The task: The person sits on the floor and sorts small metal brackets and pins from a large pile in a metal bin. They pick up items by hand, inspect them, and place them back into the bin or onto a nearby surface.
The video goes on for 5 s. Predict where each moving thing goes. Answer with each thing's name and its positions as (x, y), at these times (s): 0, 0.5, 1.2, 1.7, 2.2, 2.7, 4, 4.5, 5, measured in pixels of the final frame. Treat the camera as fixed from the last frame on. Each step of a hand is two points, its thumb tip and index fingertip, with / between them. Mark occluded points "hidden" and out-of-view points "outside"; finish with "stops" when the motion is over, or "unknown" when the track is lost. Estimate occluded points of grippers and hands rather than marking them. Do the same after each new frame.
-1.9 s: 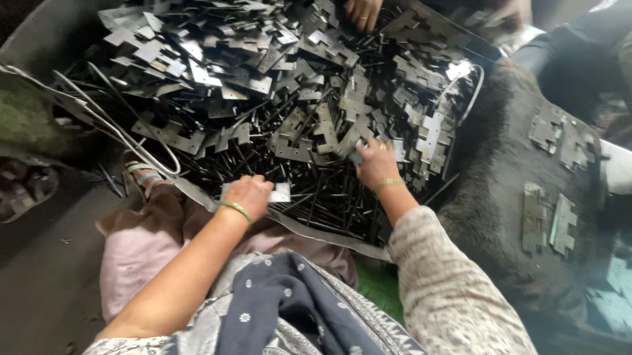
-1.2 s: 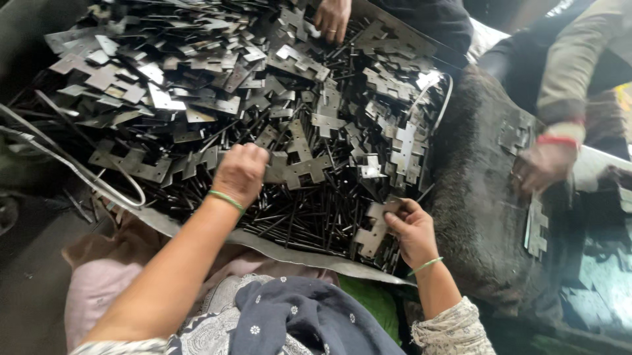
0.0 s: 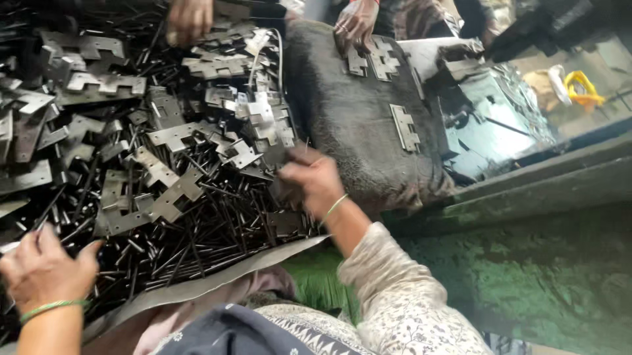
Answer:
notched steel hinge plate: (281, 173) (377, 137) (377, 137) hidden hidden hidden hidden hidden hidden
notched steel hinge plate: (286, 177) (383, 137) (383, 137) hidden hidden hidden hidden hidden hidden
notched steel hinge plate: hidden (90, 224) (105, 237) (28, 260) (164, 240) hidden (332, 160) (332, 160) hidden
notched steel hinge plate: hidden hidden (234, 213) (253, 198) (155, 259) hidden (343, 157) (343, 157) hidden
notched steel hinge plate: hidden hidden hidden hidden hidden hidden (260, 187) (242, 218) (203, 200)
notched steel hinge plate: hidden hidden hidden hidden hidden hidden (58, 231) (63, 248) (94, 264)
left hand: (94, 245)/(53, 233) (94, 225)/(98, 212) (121, 231)/(120, 226) (77, 241)/(79, 244) (147, 223)/(170, 209) (145, 232)/(128, 205) (104, 225)/(103, 204) (81, 245)/(80, 245) (115, 227)/(125, 214)
right hand: (290, 175)/(286, 163) (318, 144)/(314, 123) (244, 214)/(242, 194) (272, 183)/(272, 170) (210, 256)/(191, 236) (354, 149)/(357, 125) (271, 182)/(254, 165) (257, 215)/(243, 199) (229, 213)/(219, 172)

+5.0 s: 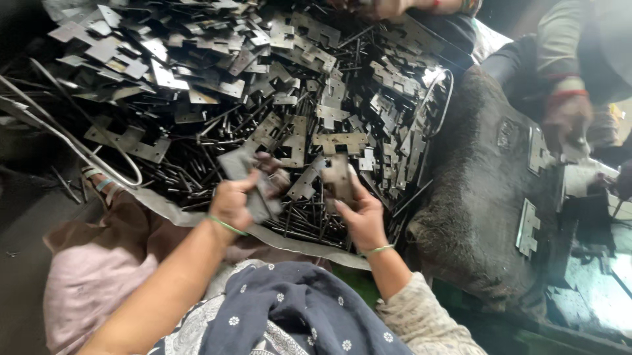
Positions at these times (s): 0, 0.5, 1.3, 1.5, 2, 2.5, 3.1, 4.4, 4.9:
notched steel hinge plate: (339, 182) (413, 185) (479, 203) (479, 203) (479, 203) (479, 203) (479, 203) hidden hidden
notched steel hinge plate: (249, 185) (406, 182) (473, 201) (473, 201) (473, 201) (473, 201) (473, 201) hidden hidden
notched steel hinge plate: (293, 141) (293, 141) (271, 145) (181, 122) (270, 187) (246, 174) (266, 191) (217, 199) (154, 237)
notched steel hinge plate: (341, 143) (341, 143) (325, 145) (333, 159) (357, 199) (356, 186) (332, 190) (337, 199) (337, 199)
left hand: (254, 168)/(265, 162) (302, 178)/(291, 162) (243, 146)/(237, 133) (207, 156)/(202, 110) (274, 183)/(275, 181) (260, 159)/(265, 151) (287, 204)/(286, 185) (244, 212)/(248, 198) (179, 216)/(181, 210)
right hand: (334, 203)/(343, 168) (417, 206)/(417, 187) (348, 157)/(333, 139) (360, 150)/(347, 136) (364, 207)/(357, 186) (352, 185)/(359, 157) (331, 198)/(334, 172) (235, 181)/(226, 159) (126, 173)/(106, 169)

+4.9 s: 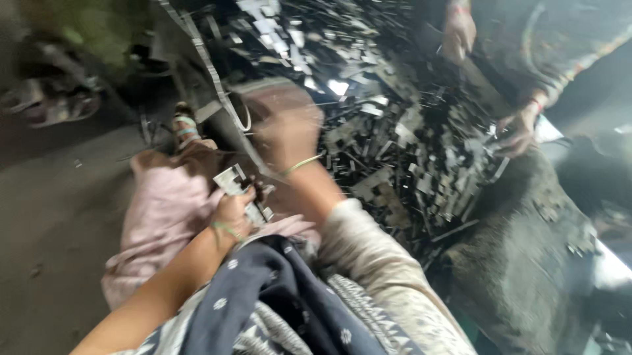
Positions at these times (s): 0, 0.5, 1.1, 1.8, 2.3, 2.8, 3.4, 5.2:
notched steel hinge plate: (242, 194) (253, 179) (320, 185) (472, 213) (552, 277) (552, 277) (552, 277) hidden
notched steel hinge plate: (404, 218) (404, 218) (404, 218) (404, 218) (404, 218) (395, 227) (434, 234) hidden
notched steel hinge plate: hidden hidden (376, 185) (475, 219) (555, 284) (555, 284) (555, 284) hidden
notched steel hinge plate: (360, 143) (360, 143) (360, 143) hidden hidden (349, 168) (367, 185) hidden
left hand: (254, 187)/(257, 183) (264, 193)/(266, 185) (311, 179)/(330, 176) (356, 166)/(353, 140) (349, 151)/(348, 132) (354, 172)/(356, 168) (362, 184)/(369, 181) (220, 124)/(209, 108)
right hand: (260, 135)/(252, 127) (348, 177)/(341, 150) (369, 208)/(363, 201) (465, 246)/(474, 231) (469, 264)/(479, 248) (393, 246)/(389, 231) (426, 249)/(422, 238) (499, 268)/(508, 254)

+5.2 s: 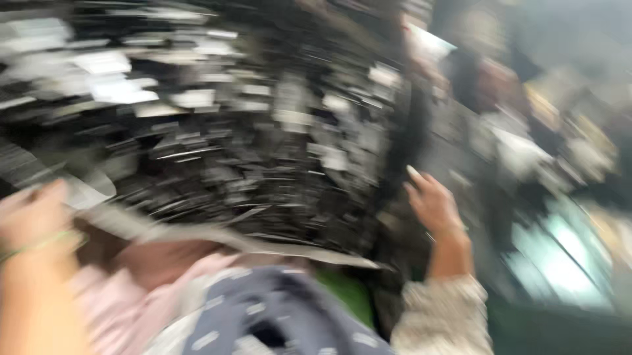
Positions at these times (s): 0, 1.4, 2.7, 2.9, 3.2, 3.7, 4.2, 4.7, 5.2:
U-shaped metal rod rake: hidden (88, 139) (333, 171) (300, 156) (269, 141) (314, 181) (244, 190) (241, 167) (264, 167)
left hand: (31, 174)/(1, 162) (33, 213)/(27, 206) (3, 216)/(4, 204) (16, 206)/(6, 196) (16, 206)/(15, 196) (0, 230)/outside (158, 215)/(145, 196) (265, 182)/(247, 144) (278, 177)/(278, 136)
right hand: (409, 186)/(411, 169) (233, 166)/(228, 165) (371, 186)/(362, 145) (331, 180)/(338, 147) (308, 163)/(304, 124) (363, 202)/(350, 166) (311, 199)/(281, 166) (278, 163)/(243, 146) (309, 177)/(281, 144)

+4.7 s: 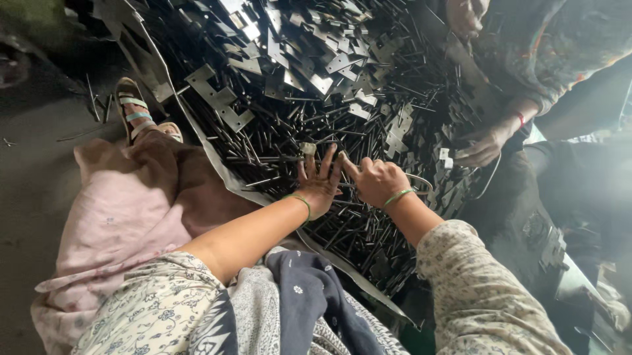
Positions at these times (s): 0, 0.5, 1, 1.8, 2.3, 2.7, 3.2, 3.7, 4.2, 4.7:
U-shaped metal rod rake: (351, 173) (375, 182) (447, 220) (339, 151) (371, 234) (311, 112) (369, 166) (332, 122) (319, 141) (387, 116)
left hand: (340, 191)/(343, 154) (357, 194)/(379, 161) (421, 211)/(462, 186) (339, 137)/(342, 132) (351, 221)/(368, 201) (316, 164)/(325, 131) (231, 138)/(229, 114) (138, 117)/(126, 105) (142, 125)/(134, 118) (155, 127)/(147, 117)
right hand: (364, 182)/(344, 155) (388, 206)/(379, 169) (452, 233)/(455, 193) (345, 170)/(349, 130) (390, 256)/(385, 214) (338, 151)/(339, 110) (402, 206)/(395, 163) (356, 163)/(361, 124) (351, 176)/(347, 132) (399, 159)/(409, 128)

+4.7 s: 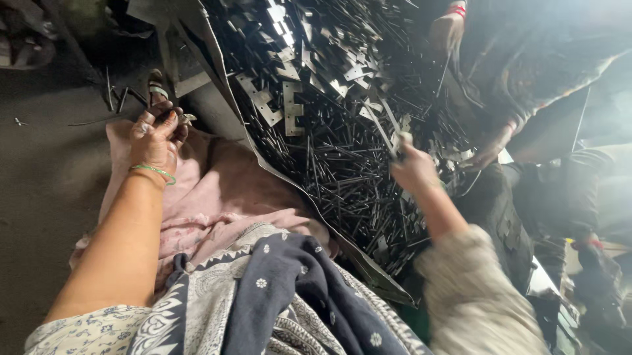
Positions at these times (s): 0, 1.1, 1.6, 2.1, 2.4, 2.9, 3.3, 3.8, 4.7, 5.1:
U-shaped metal rod rake: (385, 128) (372, 150) (400, 214) (350, 24) outside (314, 59) (327, 190) (384, 89) (355, 162) (319, 35)
left hand: (175, 117)/(168, 107) (176, 120)/(171, 112) (174, 123)/(168, 115) (211, 141)/(202, 136) (223, 154)/(223, 151) (216, 138)/(215, 136) (207, 134)/(207, 129) (220, 140)/(217, 137) (217, 144)/(217, 140) (214, 151)/(213, 147)
right hand: (394, 168)/(404, 141) (376, 185)/(394, 161) (419, 252)/(425, 217) (354, 73)/(365, 52) (318, 29)/(326, 20) (339, 102)/(337, 58) (359, 220)/(349, 179) (371, 119)/(374, 116) (362, 205)/(374, 173) (333, 82)/(341, 55)

